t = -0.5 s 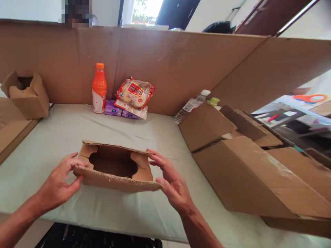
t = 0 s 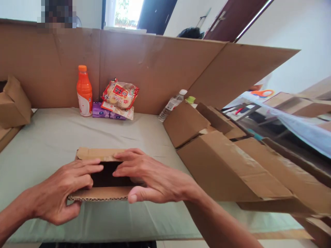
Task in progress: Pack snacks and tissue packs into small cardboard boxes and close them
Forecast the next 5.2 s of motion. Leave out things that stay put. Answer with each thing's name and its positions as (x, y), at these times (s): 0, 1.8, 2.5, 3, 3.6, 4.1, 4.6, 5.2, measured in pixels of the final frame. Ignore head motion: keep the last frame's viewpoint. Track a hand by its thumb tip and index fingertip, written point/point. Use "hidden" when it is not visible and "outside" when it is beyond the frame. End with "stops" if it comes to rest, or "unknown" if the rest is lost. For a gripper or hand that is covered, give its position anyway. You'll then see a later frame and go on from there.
small cardboard box: (106, 177) (121, 168) (121, 174) (122, 179) (122, 166) (120, 168) (121, 170) (124, 151)
rice cracker bag: (121, 94) (149, 64) (104, 166) (119, 168) (119, 168) (119, 168) hidden hidden
left hand: (74, 198)/(88, 196) (75, 185)/(92, 176) (80, 186)/(83, 191) (85, 194)/(86, 172) (92, 185)/(95, 184) (97, 191)/(102, 183) (98, 168)/(98, 152) (100, 155)/(111, 143)
right hand: (128, 210)/(114, 181) (147, 82)/(150, 84) (123, 168)/(119, 172) (138, 231)/(126, 205) (123, 145)/(117, 140) (158, 188)/(142, 167) (151, 180)/(138, 159) (144, 167)/(138, 151)

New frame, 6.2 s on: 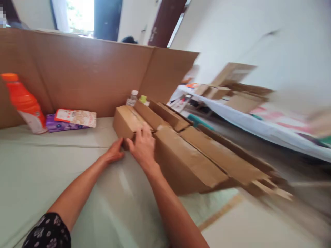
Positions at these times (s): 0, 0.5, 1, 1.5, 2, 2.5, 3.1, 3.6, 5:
small cardboard box: (129, 125) (126, 132) stops
small cardboard box: hidden hidden outside (36, 194) (28, 195) (27, 198) (39, 194) (42, 192) (36, 189)
flat seed pouch with red top: (76, 118) (76, 118) (76, 118) (76, 118) (76, 118) (76, 118) (71, 123) (78, 113) (40, 182)
left hand: (131, 149)/(130, 141) (29, 190)/(33, 181) outside outside (1, 240)/outside (20, 244)/(5, 227) outside outside (2, 224)/outside
right hand: (130, 138)/(136, 126) (95, 202)/(91, 188) (92, 199)/(89, 185) (82, 205)/(85, 179) (78, 207)/(78, 169) (36, 226)/(56, 219) (78, 131)/(79, 128) (75, 100)/(81, 110) (49, 175)/(50, 179)

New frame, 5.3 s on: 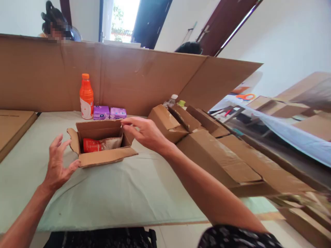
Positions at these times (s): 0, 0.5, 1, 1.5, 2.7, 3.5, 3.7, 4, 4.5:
small cardboard box: (102, 143) (101, 144) (102, 144) (102, 145) (128, 154) (193, 153) (190, 158) stops
left hand: (78, 159)/(72, 141) (89, 159)/(88, 146) (83, 148)/(79, 133) (84, 143)/(84, 134) (114, 147)/(119, 143) (181, 160)/(175, 148) (166, 178)/(163, 168) (141, 211)/(143, 196) (138, 217)/(141, 202)
right hand: (122, 128)/(117, 125) (120, 146)/(118, 141) (121, 145)/(119, 141) (113, 131)/(114, 115) (145, 172)/(140, 155) (197, 170)/(216, 158) (197, 197)/(214, 185) (173, 205)/(169, 193) (172, 208)/(169, 195)

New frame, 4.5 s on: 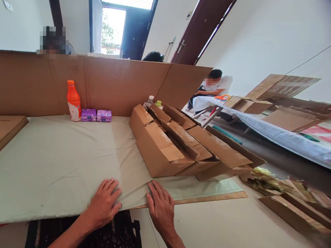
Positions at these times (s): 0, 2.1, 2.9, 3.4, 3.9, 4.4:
small cardboard box: (143, 121) (143, 121) (143, 121) (143, 121) (141, 114) (141, 119)
flat seed pouch with red top: hidden (160, 141) (132, 142) (95, 117) stops
left hand: (118, 205)/(121, 191) (160, 147)/(161, 148) (110, 142)/(108, 139) (87, 133)/(84, 132) (135, 116)/(142, 104) (145, 118)/(144, 116)
right hand: (148, 194)/(147, 184) (162, 143)/(163, 145) (128, 117)/(128, 121) (119, 95)/(117, 97) (149, 110)/(144, 111) (145, 114)/(144, 115)

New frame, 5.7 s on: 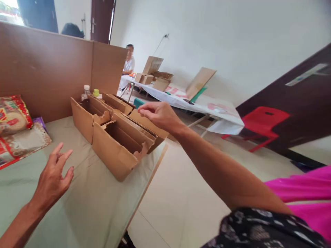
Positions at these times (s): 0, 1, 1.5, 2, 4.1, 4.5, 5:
red snack packet: hidden hidden (136, 126) hidden (19, 167) stops
red snack packet: hidden hidden hidden hidden (47, 100) outside outside
taped cardboard box: (139, 131) (137, 133) (148, 137) hidden (139, 136) stops
left hand: (74, 168)/(74, 153) (131, 129)/(141, 124) (128, 133)/(134, 137) (65, 175)/(71, 168) (73, 156)/(77, 148) (23, 186)/(30, 175) (118, 135)/(119, 129)
right hand: (141, 110)/(136, 114) (148, 126)/(145, 128) (146, 121)/(148, 123) unknown

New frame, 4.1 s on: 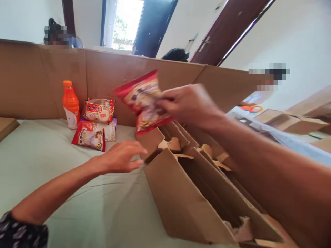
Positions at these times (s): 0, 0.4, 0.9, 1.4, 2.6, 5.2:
red snack packet: (145, 102) (92, 121) stops
red snack packet: hidden hidden hidden hidden (189, 119) (110, 149)
long cardboard box: hidden hidden (324, 203) outside hidden (280, 196)
left hand: (141, 158)/(146, 153) (97, 152)/(101, 148) (217, 174)/(220, 167) (266, 178)/(270, 186) (153, 187)/(160, 182) (155, 174)/(164, 171)
right hand: (146, 114)/(142, 116) (113, 111)/(113, 112) outside/(330, 193) outside/(303, 200) (180, 138)/(163, 137) unknown

